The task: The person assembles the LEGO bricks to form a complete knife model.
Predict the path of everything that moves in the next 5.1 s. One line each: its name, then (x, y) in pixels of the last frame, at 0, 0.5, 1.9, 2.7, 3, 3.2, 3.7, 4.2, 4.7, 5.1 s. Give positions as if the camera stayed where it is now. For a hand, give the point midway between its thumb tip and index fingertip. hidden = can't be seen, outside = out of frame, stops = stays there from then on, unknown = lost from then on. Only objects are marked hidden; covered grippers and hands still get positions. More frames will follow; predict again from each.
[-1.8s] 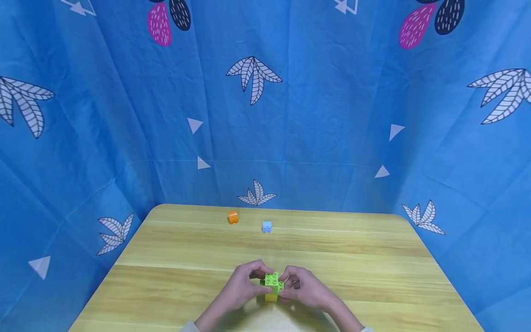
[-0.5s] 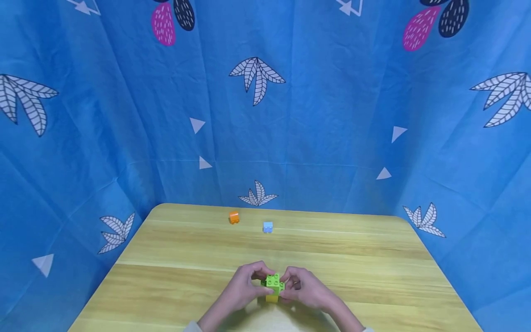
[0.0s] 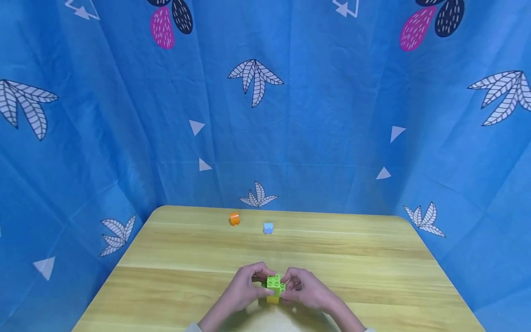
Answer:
light blue square brick: (269, 229) (269, 229) (269, 229) (269, 229) (271, 230) (273, 230) (271, 233) (267, 238) (267, 247) (269, 258)
left hand: (277, 283) (277, 283) (267, 224) (271, 227) (272, 225) (274, 224) (270, 229) (270, 235) (270, 247) (272, 258)

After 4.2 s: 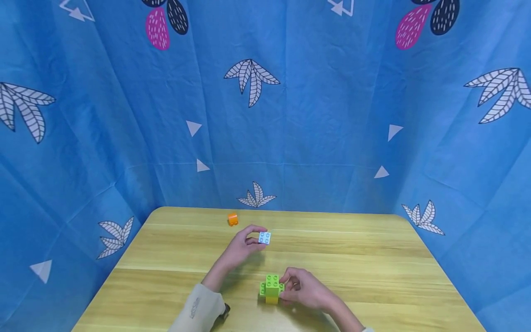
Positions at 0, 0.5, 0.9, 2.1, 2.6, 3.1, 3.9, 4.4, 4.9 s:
light blue square brick: (265, 238) (264, 248) (266, 259) (270, 276) stops
left hand: (268, 235) (268, 247) (270, 258) (276, 275) (278, 277) stops

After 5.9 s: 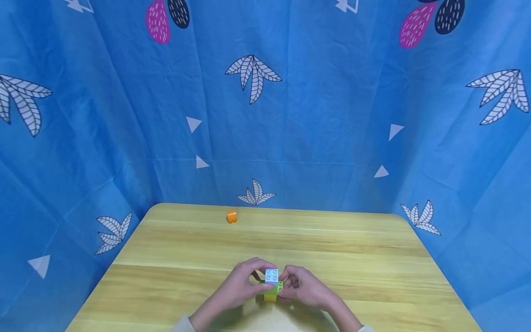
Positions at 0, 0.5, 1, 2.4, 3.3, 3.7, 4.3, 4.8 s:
orange curved brick: (231, 217) (231, 217) (231, 217) (244, 226) (251, 226) (257, 224) (265, 236) (267, 249)
left hand: (278, 277) (271, 261) (246, 224) (247, 224) (255, 224) (260, 223) (267, 234) (271, 248)

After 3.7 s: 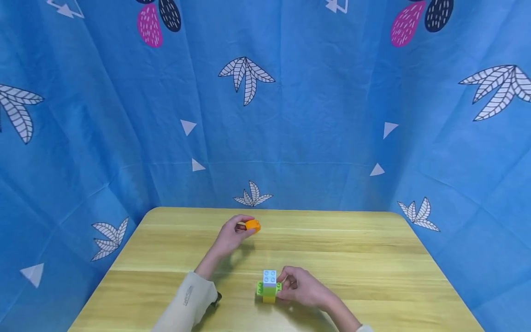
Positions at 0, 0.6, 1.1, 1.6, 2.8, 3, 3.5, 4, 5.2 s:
orange curved brick: (253, 226) (261, 237) (263, 250) (267, 265) (270, 272) stops
left hand: (257, 224) (264, 235) (268, 250) (272, 263) (275, 270) stops

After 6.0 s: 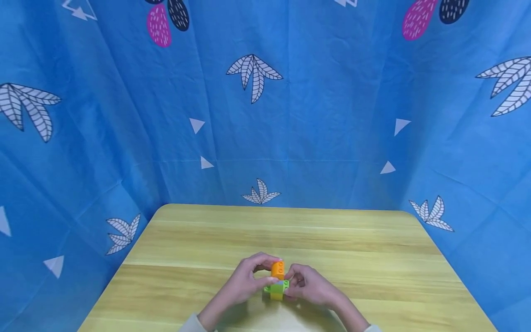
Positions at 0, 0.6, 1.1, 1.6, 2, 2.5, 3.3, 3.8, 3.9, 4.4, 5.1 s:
green and yellow brick assembly: (277, 289) (276, 289) (276, 289) (277, 290) (277, 289) (277, 284) (278, 262) (279, 256) (279, 255) (281, 251) (280, 249)
light blue square brick: (278, 283) (278, 283) (277, 283) (276, 283) (277, 283) (277, 277) (280, 250) (280, 241) (280, 240) (281, 235) (281, 232)
orange curved brick: (278, 270) (277, 270) (277, 271) (277, 271) (277, 270) (277, 265) (281, 240) (281, 231) (281, 230) (282, 226) (282, 224)
left hand: (282, 270) (282, 269) (273, 277) (273, 283) (272, 285) (273, 280) (276, 259) (278, 254) (278, 253) (280, 250) (280, 246)
right hand: (286, 286) (285, 286) (285, 287) (286, 287) (286, 287) (286, 282) (286, 261) (286, 255) (286, 255) stops

